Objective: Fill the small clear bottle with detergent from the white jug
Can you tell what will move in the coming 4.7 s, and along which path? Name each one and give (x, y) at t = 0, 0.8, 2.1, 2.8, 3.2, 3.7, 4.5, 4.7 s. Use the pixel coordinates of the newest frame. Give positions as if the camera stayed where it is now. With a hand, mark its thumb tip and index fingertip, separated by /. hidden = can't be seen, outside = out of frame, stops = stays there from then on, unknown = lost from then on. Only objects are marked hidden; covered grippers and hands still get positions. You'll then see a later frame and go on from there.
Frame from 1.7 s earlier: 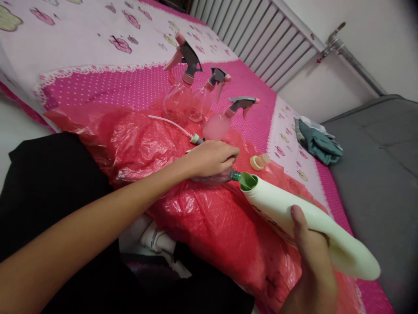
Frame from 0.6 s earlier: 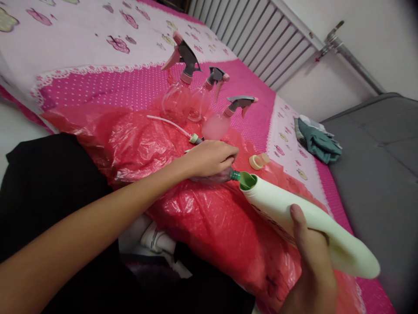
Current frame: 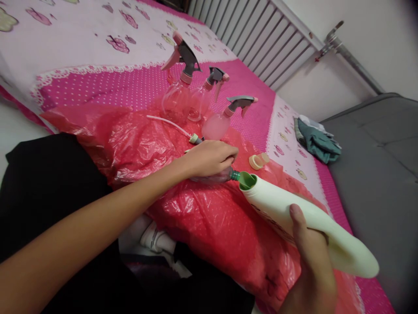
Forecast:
white detergent jug: (305, 222) (315, 225) (329, 225) stops
right hand: (292, 204)/(295, 198) (293, 203)/(295, 194) (297, 201)/(303, 194) stops

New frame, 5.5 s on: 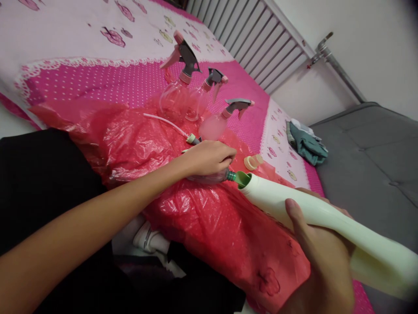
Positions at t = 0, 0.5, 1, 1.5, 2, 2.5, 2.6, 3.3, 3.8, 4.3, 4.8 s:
white detergent jug: (320, 223) (320, 222) (320, 222) (320, 222) (320, 223) (320, 222) (320, 222) (320, 222) (320, 223) (318, 223) (301, 222)

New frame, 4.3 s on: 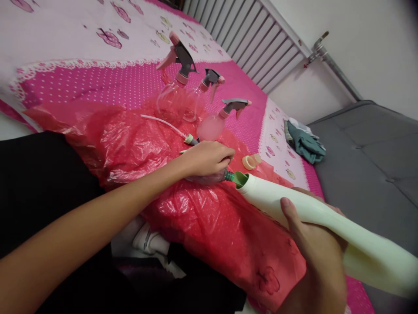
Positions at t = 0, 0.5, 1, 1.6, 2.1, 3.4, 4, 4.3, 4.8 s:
white detergent jug: (315, 222) (300, 220) (295, 218) (293, 216) (291, 214) (283, 207) stops
small clear bottle with green neck: (208, 176) (207, 175) (209, 174) (209, 170) (209, 169) (206, 164) (205, 163) (204, 167) (211, 169)
left hand: (227, 160)/(224, 165) (225, 159)/(222, 164) (227, 160)/(224, 163) (224, 156)/(224, 160) (225, 156)/(224, 160) (222, 173)/(222, 148) (222, 171)/(222, 161) (222, 174)/(221, 165) (224, 177)/(217, 168)
right hand: (284, 198)/(289, 191) (286, 199)/(289, 197) (299, 198)/(298, 187) (293, 193)/(293, 185) (291, 191)/(289, 183) (277, 179)/(271, 189) (277, 180)/(271, 188) stops

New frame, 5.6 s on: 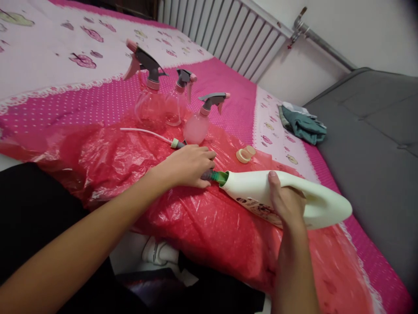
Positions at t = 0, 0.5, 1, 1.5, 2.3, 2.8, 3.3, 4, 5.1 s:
left hand: (208, 182)/(207, 172) (206, 182)/(206, 172) (204, 181)/(204, 172) (206, 182)/(205, 172) (208, 155)/(213, 152) (214, 163)/(205, 161) (208, 165)/(201, 164) (208, 162)/(201, 154) (206, 162)/(200, 164)

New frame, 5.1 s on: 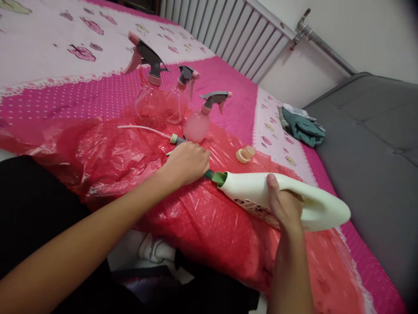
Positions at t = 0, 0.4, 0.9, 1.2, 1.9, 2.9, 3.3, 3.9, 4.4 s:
left hand: (206, 161)/(200, 163) (207, 162)/(202, 163) (207, 160)/(200, 161) (210, 159)/(203, 161) (212, 162)/(205, 164) (213, 164)/(206, 166) (213, 165)/(207, 165) (201, 157)/(212, 157) (207, 165)/(203, 154)

